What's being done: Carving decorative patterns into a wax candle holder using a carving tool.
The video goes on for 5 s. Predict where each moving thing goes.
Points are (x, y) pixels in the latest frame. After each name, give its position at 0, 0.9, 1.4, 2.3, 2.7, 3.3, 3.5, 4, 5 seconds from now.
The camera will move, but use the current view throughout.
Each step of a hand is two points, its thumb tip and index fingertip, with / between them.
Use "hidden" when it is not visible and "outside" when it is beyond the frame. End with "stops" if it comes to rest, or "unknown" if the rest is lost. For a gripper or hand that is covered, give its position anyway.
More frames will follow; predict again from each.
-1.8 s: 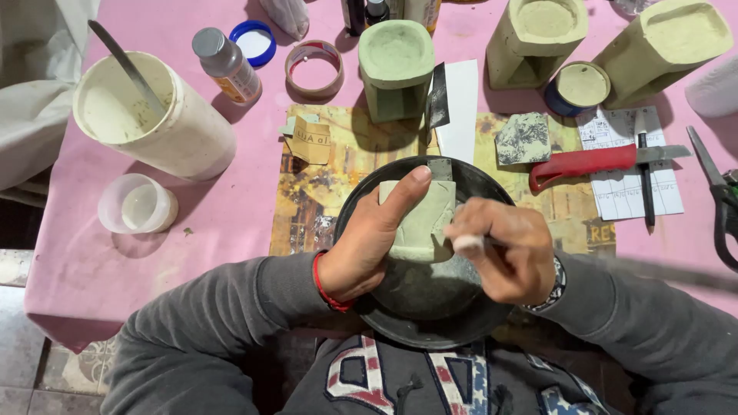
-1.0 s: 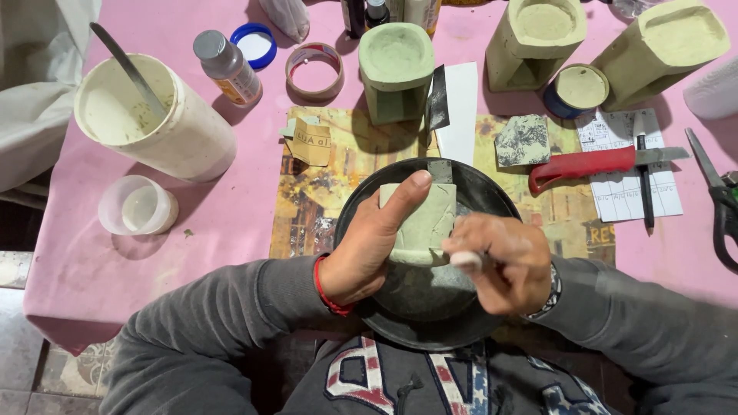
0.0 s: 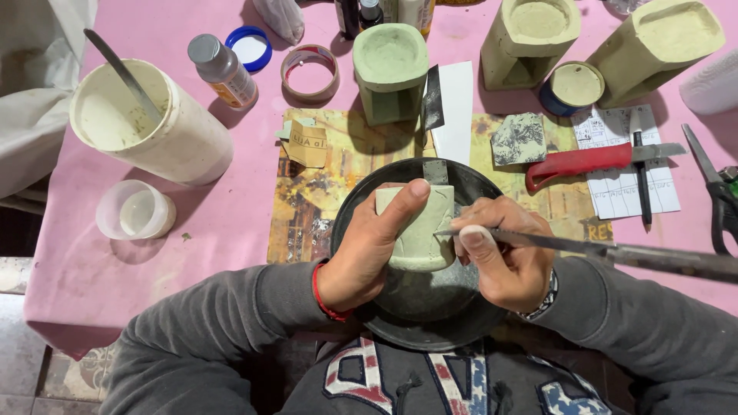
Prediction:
pale green carved candle holder: (420, 231) (417, 231) (421, 234) (418, 233) (422, 233) (429, 239) (428, 237) (428, 243) (429, 247)
long carving knife with dark handle: (594, 250) (591, 268) (593, 251) (591, 270) (598, 247) (627, 236) (629, 236) (622, 260) (616, 291)
left hand: (416, 186)/(437, 202) (412, 182)/(433, 204) (416, 188)/(440, 208) (414, 183)/(435, 204) (413, 186)/(444, 206) (414, 188)/(465, 227) (413, 180)/(464, 214) (417, 189)/(467, 218) (413, 194)/(460, 217)
right hand: (470, 231)/(461, 230) (456, 260)/(454, 253) (467, 239)/(462, 234) (454, 257)/(453, 246) (480, 220)/(476, 213) (506, 215)/(496, 207) (511, 220)/(497, 209) (484, 225)/(479, 212) (477, 233)/(479, 221)

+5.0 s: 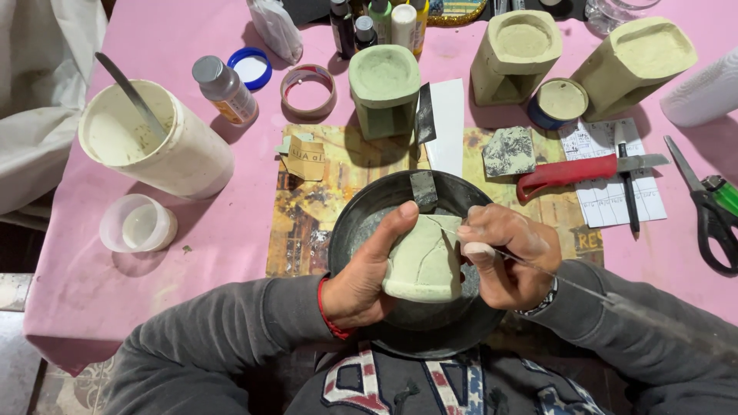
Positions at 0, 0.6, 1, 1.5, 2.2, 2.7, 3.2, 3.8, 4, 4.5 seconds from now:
long carving knife with dark handle: (600, 296) (599, 276) (598, 263) (598, 291) (598, 265) (598, 262) (595, 279) (593, 301) (593, 268) (551, 340)
left hand: (407, 207)/(452, 229) (405, 205)/(451, 230) (406, 205)/(453, 233) (404, 204)/(449, 227) (403, 204)/(454, 234) (405, 204)/(453, 232) (406, 205)/(448, 225) (404, 203)/(443, 218) stops
right hand: (468, 243)/(470, 232) (469, 236)/(468, 225) (469, 233)/(466, 225) (465, 249)/(466, 240) (471, 237)/(468, 227) (472, 235)/(466, 228) (465, 255)/(460, 240) (454, 264)/(451, 253) (467, 241)/(463, 235) (453, 278)/(442, 266)

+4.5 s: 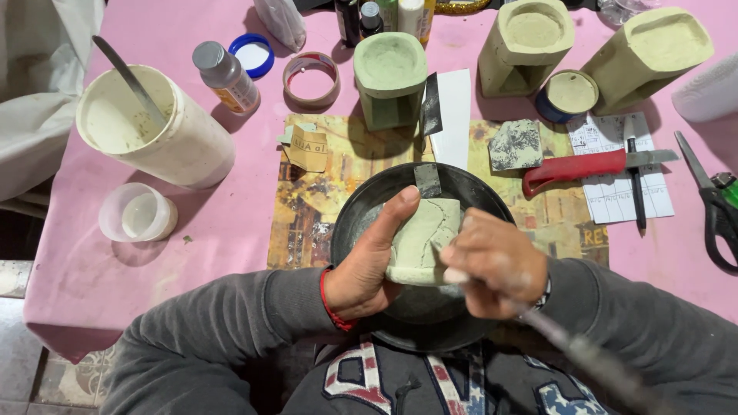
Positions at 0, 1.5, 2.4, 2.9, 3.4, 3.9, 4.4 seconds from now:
long carving knife with dark handle: (558, 335) (615, 272) (612, 264) (612, 261) (630, 265) (615, 281) (619, 261)
left hand: (408, 193)/(445, 206) (419, 197)/(453, 219) (415, 200)/(451, 217) (413, 199)/(456, 217) (407, 192)/(456, 209) (417, 196)/(464, 223) (413, 192)/(464, 221)
right hand: (457, 271)/(447, 259) (489, 248)/(479, 234) (474, 232)/(474, 222) (474, 229)/(473, 219) (507, 244)/(497, 231) (481, 257)/(471, 244) (491, 254)/(481, 246)

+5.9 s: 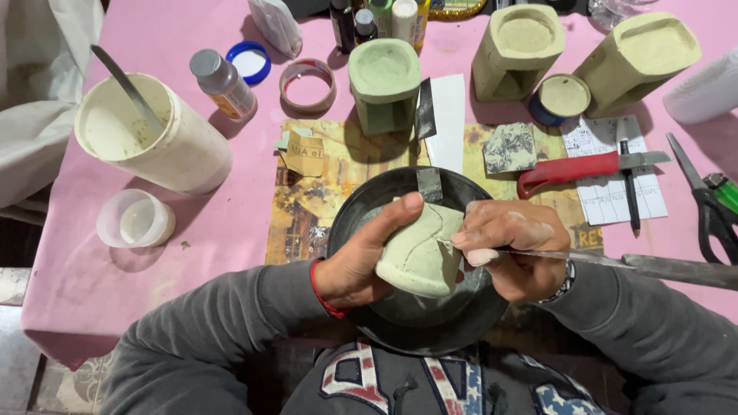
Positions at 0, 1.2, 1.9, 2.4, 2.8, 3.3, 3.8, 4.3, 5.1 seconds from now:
long carving knife with dark handle: (600, 259) (601, 273) (606, 271) (599, 255) (598, 236) (599, 242) (604, 241) (603, 243) (603, 250)
left hand: (412, 196)/(457, 225) (411, 200)/(454, 227) (409, 195)/(458, 224) (420, 202)/(452, 223) (423, 205)/(458, 231) (421, 203)/(459, 229) (408, 193)/(463, 233) (403, 193)/(461, 230) (396, 191)/(455, 217)

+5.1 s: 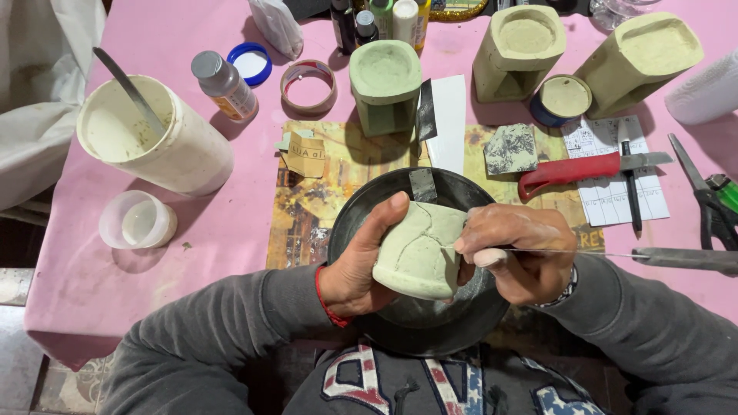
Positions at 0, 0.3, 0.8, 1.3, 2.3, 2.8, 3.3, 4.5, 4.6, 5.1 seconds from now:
long carving knife with dark handle: (605, 255) (604, 265) (594, 311) (587, 340) (588, 273) (599, 266) (600, 271) (599, 287) (597, 299) (588, 269)
right hand: (479, 251)/(469, 243) (485, 249)/(473, 233) (471, 262)/(461, 254) (470, 279)/(461, 264) (468, 252)/(463, 240) (473, 248)/(467, 239) (474, 251)/(472, 241) (466, 260)/(460, 247) stops

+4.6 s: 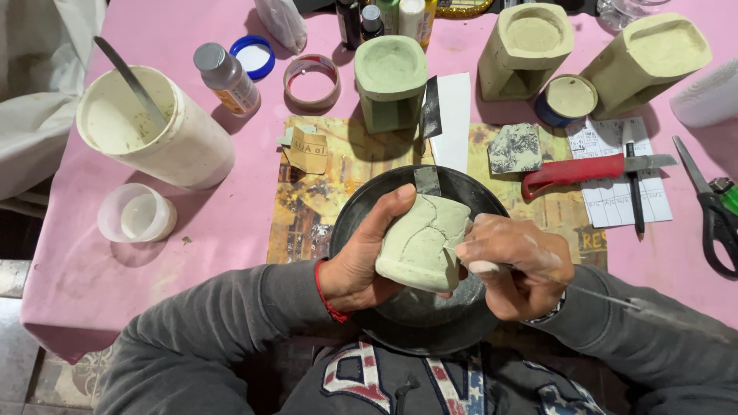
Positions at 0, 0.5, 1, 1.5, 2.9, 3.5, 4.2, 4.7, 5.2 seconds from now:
long carving knife with dark handle: (605, 297) (596, 266) (599, 275) (595, 272) (598, 239) (597, 242) (598, 234) (598, 232) (598, 248)
right hand: (479, 256)/(469, 250) (475, 257)/(466, 246) (476, 266)/(462, 260) (473, 264)/(461, 258) (470, 241)/(461, 239) (481, 250)/(468, 243) (484, 238)/(472, 235) (472, 242)/(460, 238) (473, 257)/(463, 249)

